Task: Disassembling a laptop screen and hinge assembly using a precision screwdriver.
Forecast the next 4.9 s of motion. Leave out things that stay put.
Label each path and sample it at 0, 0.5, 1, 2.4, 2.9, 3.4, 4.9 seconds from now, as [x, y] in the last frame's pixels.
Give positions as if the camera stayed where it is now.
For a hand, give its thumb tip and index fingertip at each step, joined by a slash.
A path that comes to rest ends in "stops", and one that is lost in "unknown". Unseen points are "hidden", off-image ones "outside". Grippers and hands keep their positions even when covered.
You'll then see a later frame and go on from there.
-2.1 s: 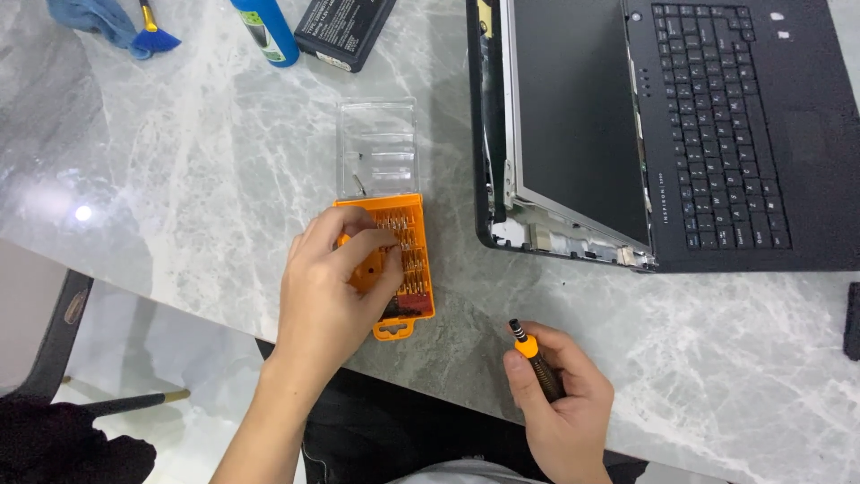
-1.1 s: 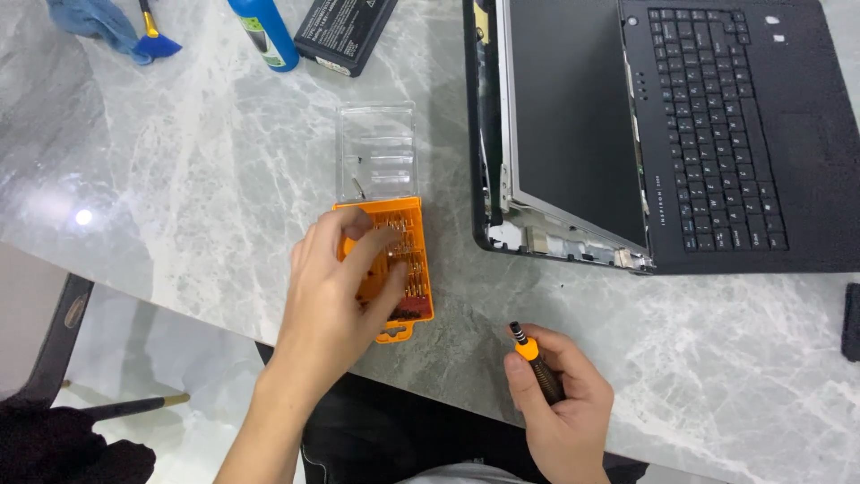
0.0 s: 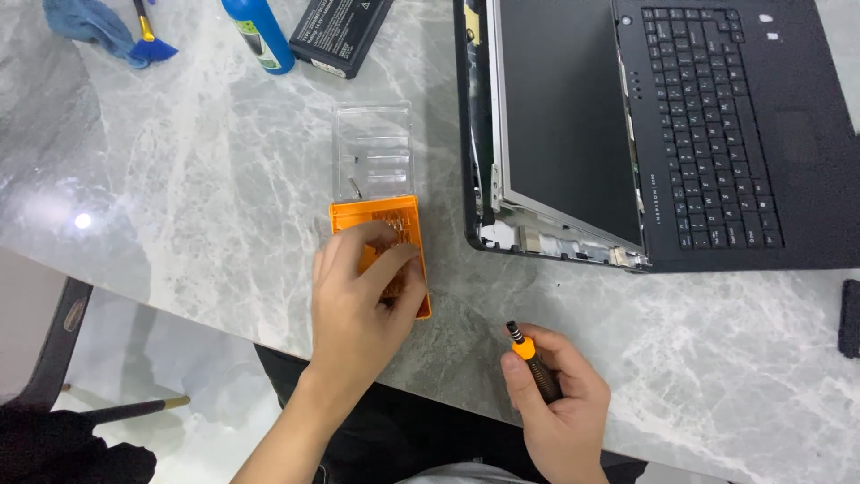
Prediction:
black and orange precision screwdriver: [532, 360] [536, 358] [548, 391] [541, 376] [539, 366] stops
small metal screwdriver bit: hidden [437, 326] [513, 360] [414, 301] hidden hidden hidden
left hand: [410, 260]/[417, 258] [430, 322]/[439, 320] [505, 366]/[512, 352] [405, 306]/[407, 300] [421, 271]/[426, 271] [418, 273]/[420, 260] [370, 296]/[371, 279]
right hand: [509, 356]/[509, 333] [512, 354]/[511, 329] [519, 388]/[522, 357] [516, 374]/[516, 343] stops

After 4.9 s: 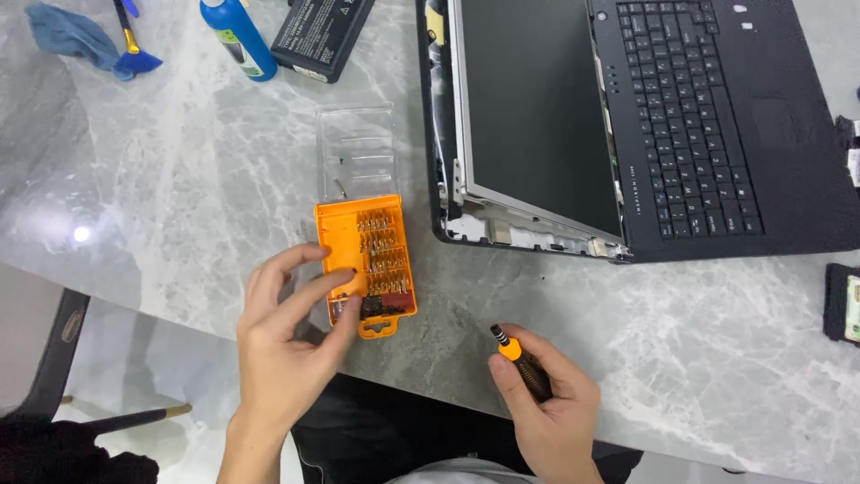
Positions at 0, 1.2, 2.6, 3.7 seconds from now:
orange bit case with clear lid: [363, 231] [366, 230] [416, 305] [397, 265]
left hand: [353, 294]/[352, 277] [343, 288]/[346, 267] [362, 283]/[389, 288] [333, 287]/[355, 270]

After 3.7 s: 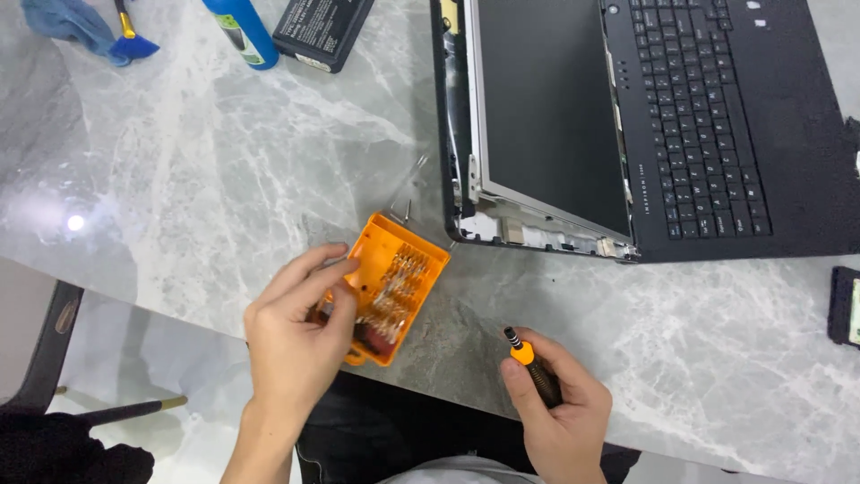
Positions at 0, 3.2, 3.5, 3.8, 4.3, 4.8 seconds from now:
black and orange precision screwdriver: [531, 364] hidden hidden [579, 364] [530, 323] [527, 321]
orange bit case with clear lid: [402, 262] [428, 241] stops
left hand: [337, 284]/[359, 267] [386, 231]/[405, 220] [382, 232]/[403, 223] [406, 241]/[418, 235] [382, 188]/[402, 187] [286, 127]/[306, 127]

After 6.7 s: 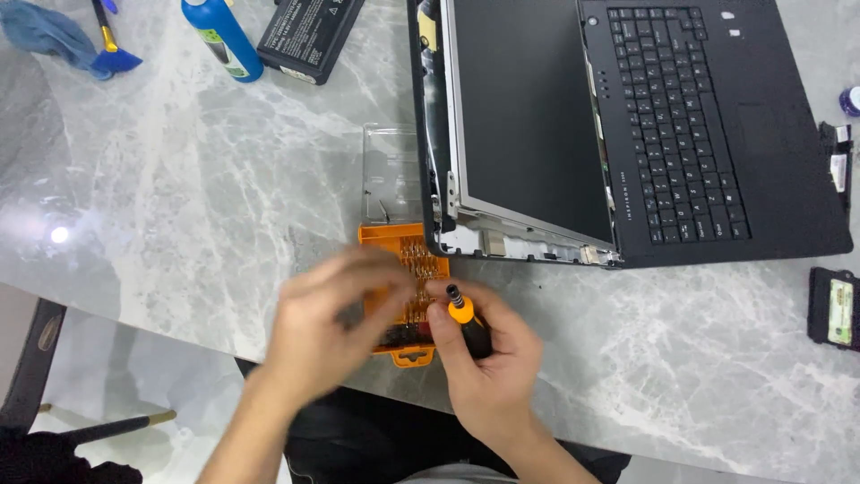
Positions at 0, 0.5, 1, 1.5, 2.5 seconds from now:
black and orange precision screwdriver: [468, 321] [529, 332] [519, 329] stops
left hand: [409, 289]/[410, 282] [368, 188]/[373, 186] [422, 281]/[424, 253] [414, 284]/[422, 247] [392, 283]/[394, 270]
right hand: [438, 309]/[434, 288] [504, 320]/[496, 303] [495, 321]/[490, 304] [491, 323]/[485, 305] [490, 322]/[483, 309]

